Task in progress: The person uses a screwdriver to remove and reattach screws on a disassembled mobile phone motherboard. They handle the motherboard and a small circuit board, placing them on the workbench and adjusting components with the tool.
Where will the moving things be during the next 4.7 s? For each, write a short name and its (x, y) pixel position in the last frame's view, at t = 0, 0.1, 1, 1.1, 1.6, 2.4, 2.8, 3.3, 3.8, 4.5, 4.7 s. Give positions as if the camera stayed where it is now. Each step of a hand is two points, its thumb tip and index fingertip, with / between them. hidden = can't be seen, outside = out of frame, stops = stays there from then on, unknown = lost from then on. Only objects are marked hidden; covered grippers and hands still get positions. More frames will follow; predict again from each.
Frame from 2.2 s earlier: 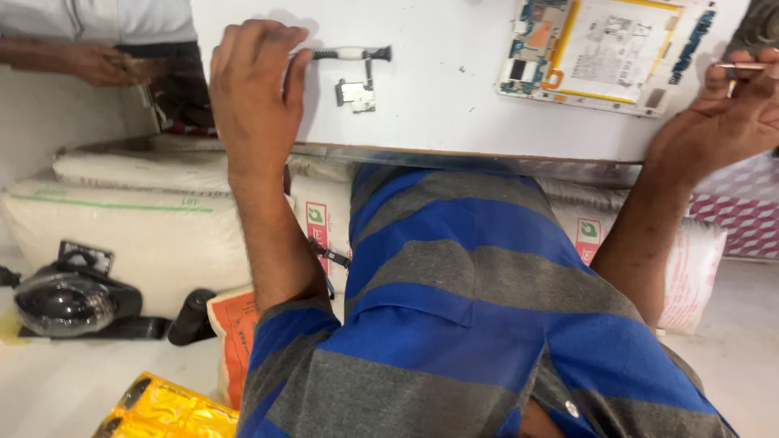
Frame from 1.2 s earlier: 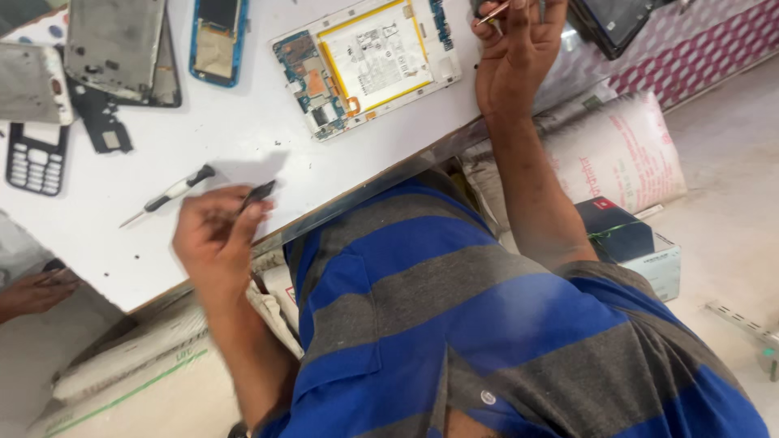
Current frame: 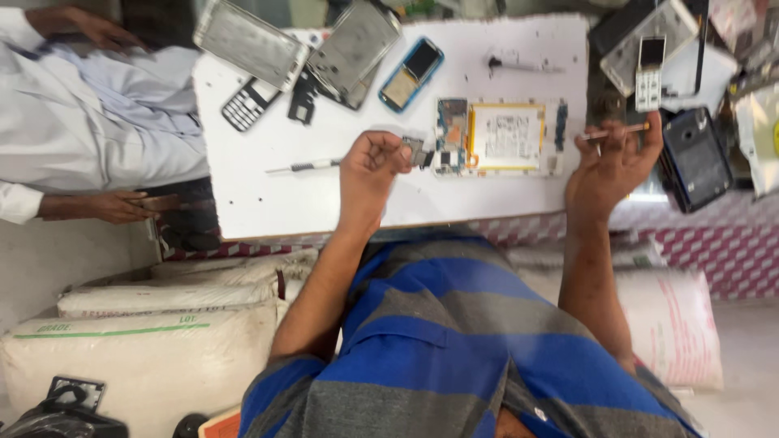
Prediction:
small black and silver circuit board piece with thin arm: (416, 153) (405, 152) (381, 169) (381, 169) (378, 147) stops
copper-colored precision screwdriver: (616, 131) (617, 130) (634, 121) (636, 122) (623, 128) (613, 108) (593, 111) (598, 107) (603, 105) (612, 101) (612, 106)
left hand: (407, 149)/(399, 140) (396, 152)/(389, 130) (387, 165)/(383, 146) (389, 164)/(382, 149) (377, 144)/(367, 140) (341, 123)/(336, 137) (337, 122)/(324, 129) (325, 128)/(326, 149) (352, 132)/(347, 136) (530, 314)/(532, 307) (538, 311)/(543, 306)
right hand: (620, 127)/(655, 114) (621, 128)/(656, 113) (639, 122)/(673, 101) (639, 121)/(674, 101) (628, 127)/(657, 104) (628, 108)/(652, 95) (622, 105)/(645, 94) (619, 101)/(636, 91) (620, 100)/(638, 89) (620, 100)/(645, 89) (620, 105)/(643, 93)

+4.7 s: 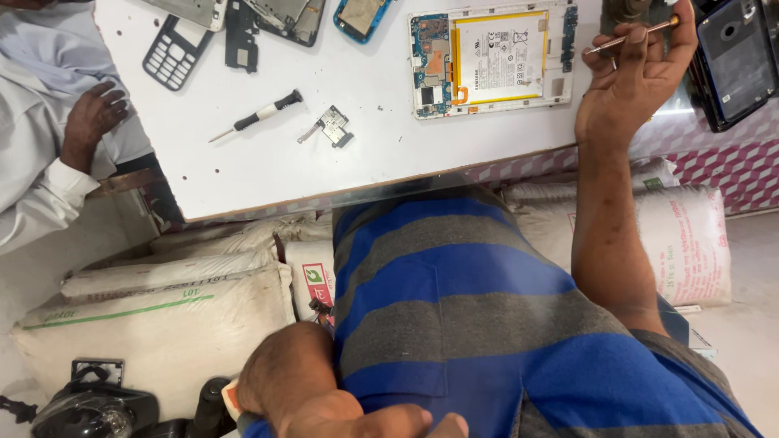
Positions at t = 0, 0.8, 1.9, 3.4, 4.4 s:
copper-colored precision screwdriver: (633, 35) (635, 39) (578, 72) (474, 48) (472, 46)
left hand: (487, 399)/(491, 398) (440, 233)/(452, 213) (516, 104)/(512, 78) (277, 97)/(272, 86) (222, 125)/(206, 121)
right hand: (642, 36)/(676, 12) (643, 37)/(686, 13) (575, 71)/(641, 33) (465, 52)/(489, 20) (459, 61)/(464, 46)

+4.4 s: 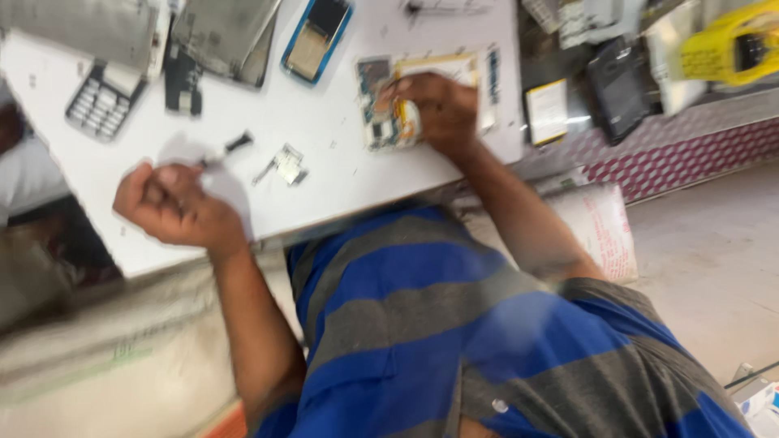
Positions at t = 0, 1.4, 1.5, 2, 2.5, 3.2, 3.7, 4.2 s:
small black and silver circuit board piece with thin arm: (288, 164) (288, 164) (288, 164) (288, 164) (288, 164) (288, 164) (288, 164) (312, 174)
copper-colored precision screwdriver: (408, 88) (409, 80) (412, 82) (424, 76) (433, 71) (421, 86) (426, 85) (429, 83)
left hand: (166, 176)/(147, 174) (285, 153)/(277, 146) (334, 148)/(324, 135) (397, 111)/(391, 92) (406, 104)/(396, 97) (310, 139)/(303, 122) (287, 191)/(263, 173) (294, 173)/(288, 173)
right hand: (398, 101)/(400, 88) (407, 88)/(413, 56) (403, 94)/(414, 59) (414, 86)/(431, 45) (425, 81)/(455, 31) (441, 65)/(465, 56) (450, 67)/(483, 39) (455, 70)/(477, 54)

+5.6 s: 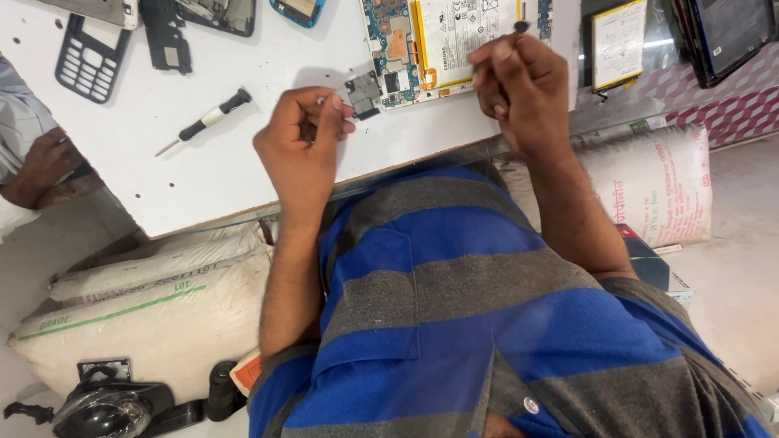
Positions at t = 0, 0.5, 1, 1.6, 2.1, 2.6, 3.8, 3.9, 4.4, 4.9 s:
small black and silver circuit board piece with thin arm: (362, 95) (364, 90) (367, 86) (378, 87) (382, 108) (434, 62) (368, 75) (367, 75) (388, 72) (384, 71)
copper-colored precision screwdriver: (514, 49) (532, 51) (533, 57) (524, 47) (453, 71) (496, 51) (495, 53) (517, 50) stops
left hand: (335, 98)/(333, 95) (336, 88)/(334, 83) (339, 86)/(337, 79) (350, 83)/(350, 76) (374, 82)/(367, 81) (342, 80)/(332, 66) (371, 99)/(352, 60) (370, 100)/(351, 60) (390, 94)/(376, 51) (380, 92)/(371, 49)
right hand: (503, 45)/(477, 62) (541, 33)/(499, 56) (571, 28)/(503, 45) (538, 46)/(506, 37) (433, 84)/(431, 69) (456, 64)/(473, 47) (469, 48)/(468, 45) (492, 35)/(490, 35) (500, 34)/(500, 31) (499, 35)/(497, 33)

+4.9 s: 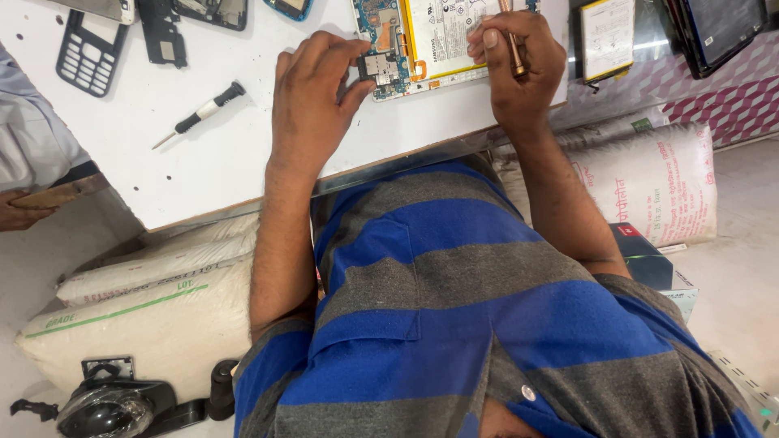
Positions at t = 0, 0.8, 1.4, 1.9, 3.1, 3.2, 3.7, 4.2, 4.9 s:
small black and silver circuit board piece with thin arm: (379, 68) (382, 73) (383, 82) (381, 81) (402, 88) (400, 87) (409, 105) (398, 122) (371, 98)
copper-colored precision screwdriver: (511, 40) (422, 70) (422, 72) (419, 70) (451, 42) (449, 43) (438, 60) (425, 80) (494, 70)
left hand: (375, 89)/(364, 46) (377, 88)/(370, 49) (379, 99)/(369, 62) (376, 98)/(367, 69) (389, 102)/(375, 88) (390, 103)/(374, 76) (368, 115)/(356, 82) (384, 116)/(379, 104) (345, 98)/(342, 91)
right hand: (490, 31)/(489, 28) (409, 81)/(402, 76) (399, 90)/(404, 82) (397, 98)/(402, 78) (416, 78)/(430, 59) (414, 77)/(430, 60) (411, 89)/(418, 81) (399, 112)/(410, 98) (486, 78)/(471, 60)

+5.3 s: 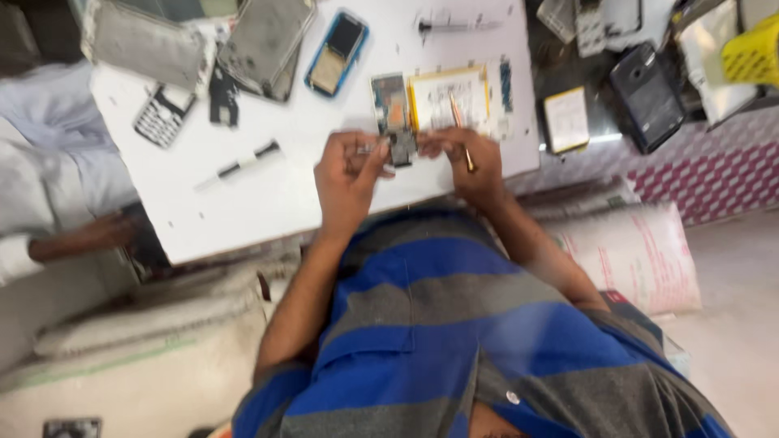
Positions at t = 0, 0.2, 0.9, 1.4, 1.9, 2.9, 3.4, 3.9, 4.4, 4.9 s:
small black and silver circuit board piece with thin arm: (402, 148) (405, 155) (411, 177) (411, 169) (409, 164) (412, 165) (421, 173) (422, 172) (417, 166) (453, 146)
copper-colored precision screwdriver: (463, 136) (456, 135) (457, 150) (453, 152) (456, 145) (460, 133) (462, 132) (458, 135) (462, 129) (504, 119)
left hand: (382, 146)/(371, 139) (388, 153)/(379, 143) (410, 191)/(406, 164) (401, 181)/(404, 157) (400, 174)/(402, 145) (397, 176)/(405, 150) (410, 179)/(416, 162) (413, 177)/(418, 161) (411, 179)/(415, 150) (374, 167)/(372, 147)
right hand: (440, 143)/(433, 136) (426, 158)/(434, 143) (426, 180)/(435, 166) (422, 181)/(431, 169) (417, 179)/(428, 160) (426, 156)/(432, 145) (432, 156)/(442, 150) (432, 152)/(439, 149) (432, 155)/(441, 145) (467, 133)/(482, 127)

